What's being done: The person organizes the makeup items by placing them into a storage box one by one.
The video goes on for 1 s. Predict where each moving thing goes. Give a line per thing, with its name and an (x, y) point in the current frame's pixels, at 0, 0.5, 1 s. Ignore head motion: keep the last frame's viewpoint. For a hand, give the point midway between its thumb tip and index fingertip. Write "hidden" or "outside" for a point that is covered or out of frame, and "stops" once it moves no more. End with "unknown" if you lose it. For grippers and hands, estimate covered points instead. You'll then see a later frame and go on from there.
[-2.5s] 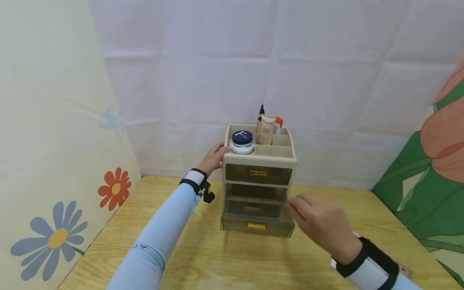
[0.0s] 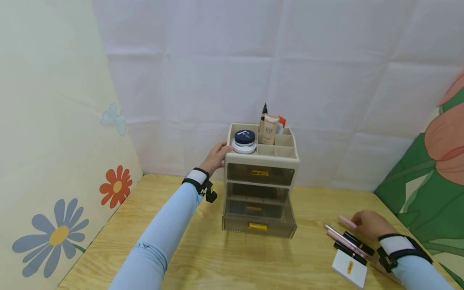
pale pink cosmetic tube: (352, 226) (339, 201) hidden
right hand: (364, 226) (349, 206) unknown

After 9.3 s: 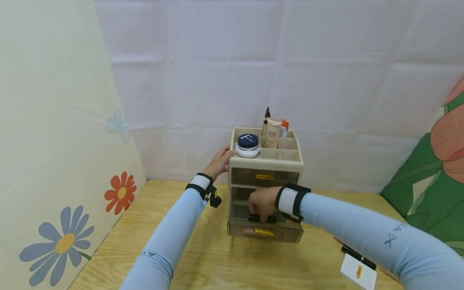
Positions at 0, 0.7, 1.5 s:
right hand: (269, 219) (270, 211) (304, 198)

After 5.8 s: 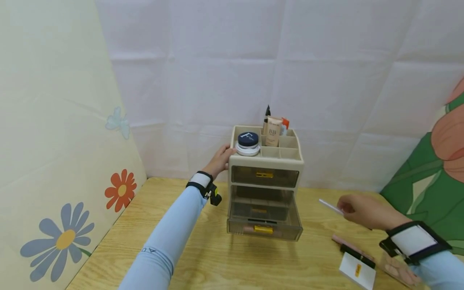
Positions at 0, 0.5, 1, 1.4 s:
slim silver makeup pencil: (343, 213) (315, 200) (280, 199) (269, 204)
right hand: (350, 215) (323, 202) (289, 199) (282, 201)

